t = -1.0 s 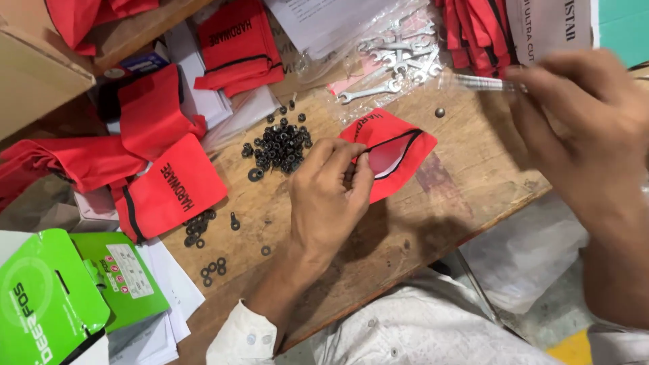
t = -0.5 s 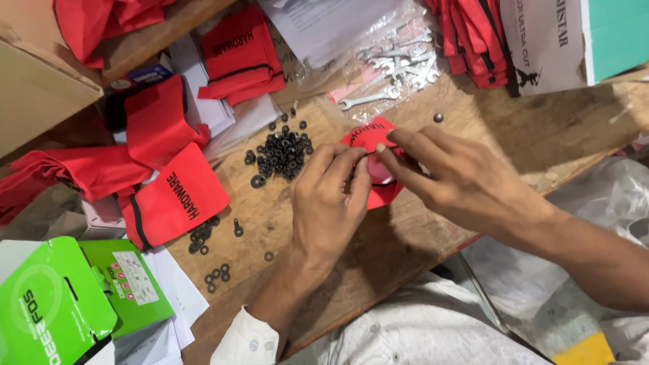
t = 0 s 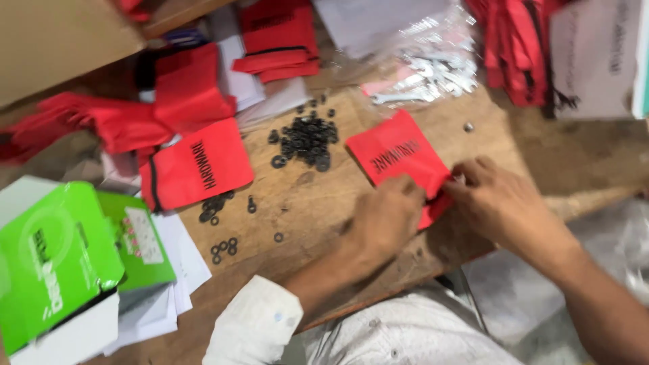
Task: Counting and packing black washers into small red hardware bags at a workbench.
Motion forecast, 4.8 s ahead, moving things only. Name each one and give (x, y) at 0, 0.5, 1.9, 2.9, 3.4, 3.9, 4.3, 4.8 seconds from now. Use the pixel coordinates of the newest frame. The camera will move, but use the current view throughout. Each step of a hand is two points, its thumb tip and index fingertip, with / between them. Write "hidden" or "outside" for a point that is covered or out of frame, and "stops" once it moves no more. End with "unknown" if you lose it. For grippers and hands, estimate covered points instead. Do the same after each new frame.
red hardware bag: (402, 164) (382, 153) stops
bunch of black washers: (217, 251) (217, 251) (200, 244) (211, 241) (199, 282) hidden hidden hidden
bunch of black washers: (231, 245) (231, 245) (222, 214) hidden hidden hidden hidden hidden
left hand: (415, 205)/(417, 196) (291, 238)/(291, 222) (205, 257)/(196, 253) (210, 247)/(199, 233) (186, 266)/(196, 267) (197, 230)/(196, 220) (208, 209)/(204, 202) (200, 211)/(203, 211)
right hand: (459, 206)/(441, 191) (400, 186)/(384, 175) (219, 204)/(213, 210) (221, 214)/(210, 219) (215, 240)/(210, 233) (224, 173)/(221, 181) (221, 197)/(211, 194) (225, 174)/(217, 180)

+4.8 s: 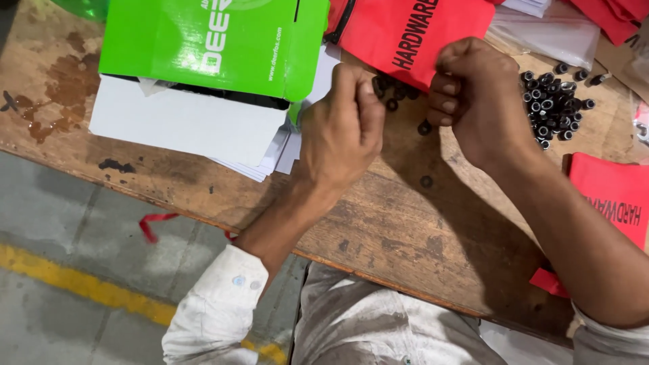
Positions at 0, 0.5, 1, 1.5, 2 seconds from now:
bunch of black washers: hidden (443, 96) (432, 104) (420, 106) (429, 100)
left hand: (369, 89)/(367, 92) (312, 95)/(376, 87) (316, 109)/(366, 96) (312, 108)/(363, 95) (317, 109)/(368, 99)
right hand: (446, 77)/(433, 76) (466, 62)/(425, 61) (440, 113)/(409, 63) (433, 103)/(408, 64) (444, 87)/(422, 70)

